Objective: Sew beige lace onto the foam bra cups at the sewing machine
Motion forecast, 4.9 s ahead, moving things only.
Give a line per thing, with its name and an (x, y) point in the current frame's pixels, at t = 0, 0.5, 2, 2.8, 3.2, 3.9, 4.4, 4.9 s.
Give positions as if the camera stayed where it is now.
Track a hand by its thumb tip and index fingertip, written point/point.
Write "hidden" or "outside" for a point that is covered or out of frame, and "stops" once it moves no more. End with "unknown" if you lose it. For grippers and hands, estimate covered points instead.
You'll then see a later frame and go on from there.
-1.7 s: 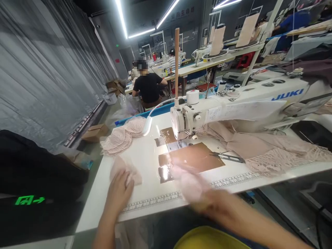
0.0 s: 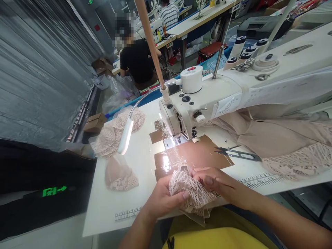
beige lace bra cup: (191, 192) (177, 182) (179, 206) (186, 206) (143, 167) (169, 158) (168, 157) (165, 148)
left hand: (191, 195)/(194, 185) (180, 196)/(181, 173) (171, 191)/(171, 195) (180, 195)/(177, 196) (141, 159)/(140, 166) (188, 168)/(181, 178) (178, 153)/(182, 147) (174, 149)/(181, 143)
right hand: (196, 179)/(209, 191) (181, 182)/(196, 191) (176, 186)/(182, 189) (178, 189)/(187, 193) (200, 158)/(200, 161) (190, 155)/(186, 159) (194, 151)/(184, 151) (192, 149)/(182, 146)

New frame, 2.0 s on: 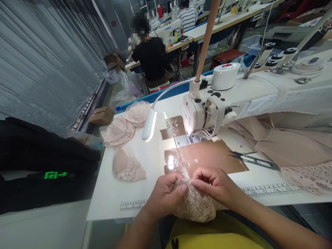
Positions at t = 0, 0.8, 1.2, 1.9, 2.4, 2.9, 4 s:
beige lace bra cup: (194, 201) (203, 202) (158, 159) (182, 154) (179, 154) (177, 145) (159, 159)
left hand: (188, 185)/(184, 190) (199, 190)/(192, 191) (157, 151)/(155, 158) (204, 166)/(195, 175) (191, 151)/(195, 146) (187, 147)/(194, 142) (144, 151)/(144, 145)
right hand: (192, 182)/(196, 186) (196, 184)/(204, 189) (219, 158)/(216, 161) (203, 155)/(198, 158) (207, 151)/(196, 151) (206, 150)/(194, 146) (202, 149)/(193, 146)

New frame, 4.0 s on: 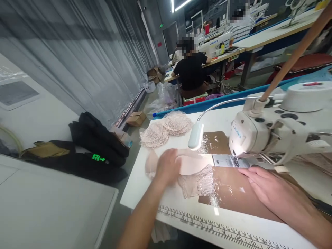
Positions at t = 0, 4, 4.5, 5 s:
beige lace bra cup: (193, 172) hidden hidden (152, 163)
beige lace bra cup: (152, 163) hidden hidden (236, 240)

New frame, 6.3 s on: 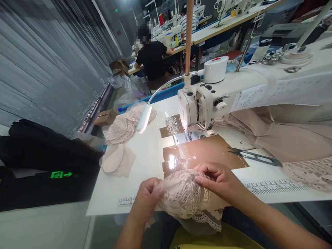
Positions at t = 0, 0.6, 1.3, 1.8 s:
beige lace bra cup: (190, 197) (190, 195) (188, 190) (187, 201)
left hand: (163, 189)/(155, 197) (185, 185)/(179, 184) (181, 173)/(177, 175) (180, 215)/(185, 197)
right hand: (195, 177)/(204, 183) (185, 176)/(190, 177) (183, 169)/(189, 176) (187, 179)/(191, 181)

